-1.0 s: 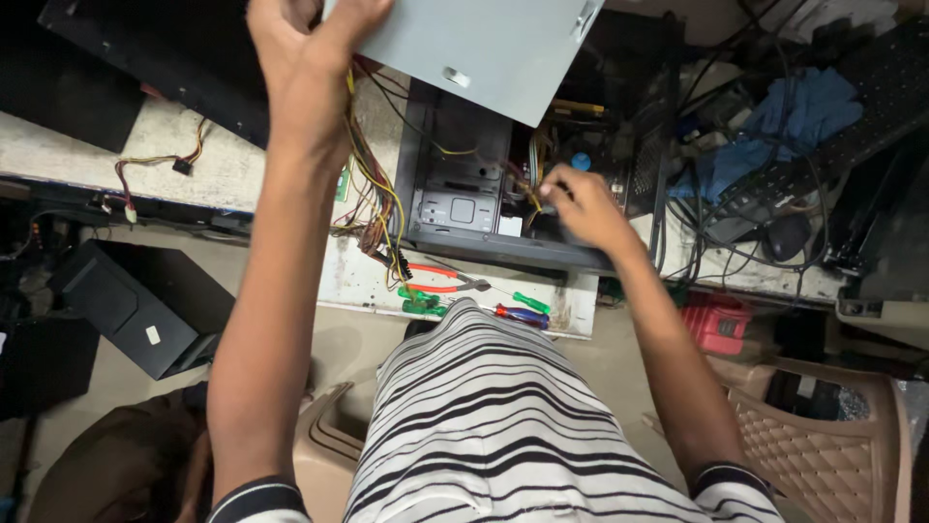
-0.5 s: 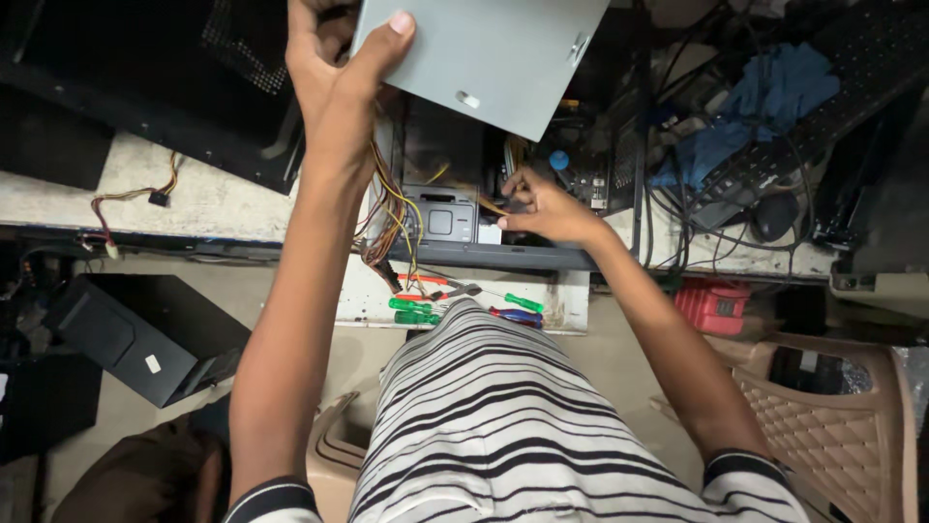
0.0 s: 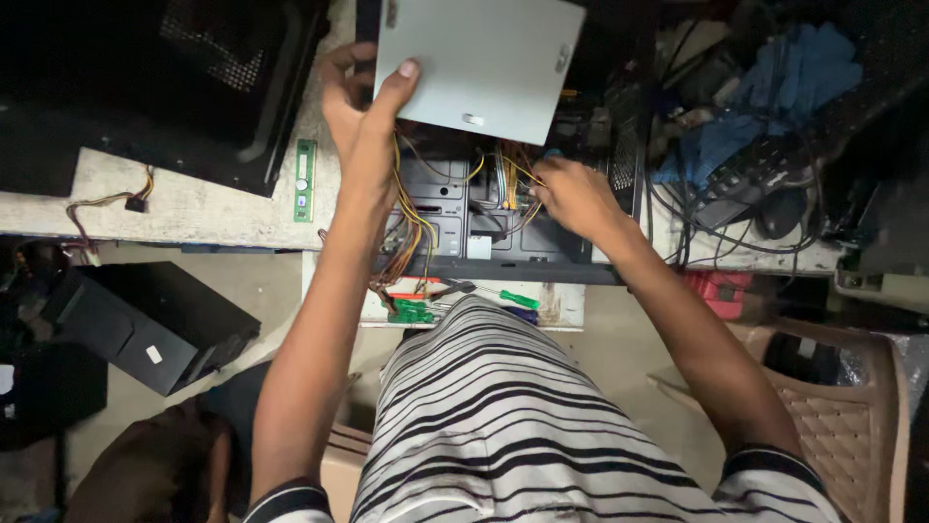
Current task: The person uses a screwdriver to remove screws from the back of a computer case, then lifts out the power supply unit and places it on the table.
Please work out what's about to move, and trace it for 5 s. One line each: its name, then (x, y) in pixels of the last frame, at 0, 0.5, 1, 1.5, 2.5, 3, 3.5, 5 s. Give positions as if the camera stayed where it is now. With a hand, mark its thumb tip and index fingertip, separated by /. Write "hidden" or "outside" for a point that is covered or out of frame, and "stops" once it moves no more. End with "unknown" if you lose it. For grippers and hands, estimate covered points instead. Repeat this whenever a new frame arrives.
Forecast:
grey power supply unit with cables: (476, 65) (450, 88) (484, 101) (487, 95) (77, 224) (58, 278) (158, 221) (153, 188)
left hand: (409, 70)/(370, 45) (397, 117)/(372, 93) (431, 126)/(395, 93) (432, 118)/(395, 86) (28, 268)/(56, 221) (16, 357)/outside (174, 245)/(101, 241) (266, 186)/(226, 177)
right hand: (536, 192)/(540, 182) (521, 219)/(535, 189) (505, 256)/(514, 258) (548, 244)/(547, 243) (732, 155)/(673, 152) (662, 138)/(664, 129) (667, 147)/(674, 135) (664, 148)/(669, 139)

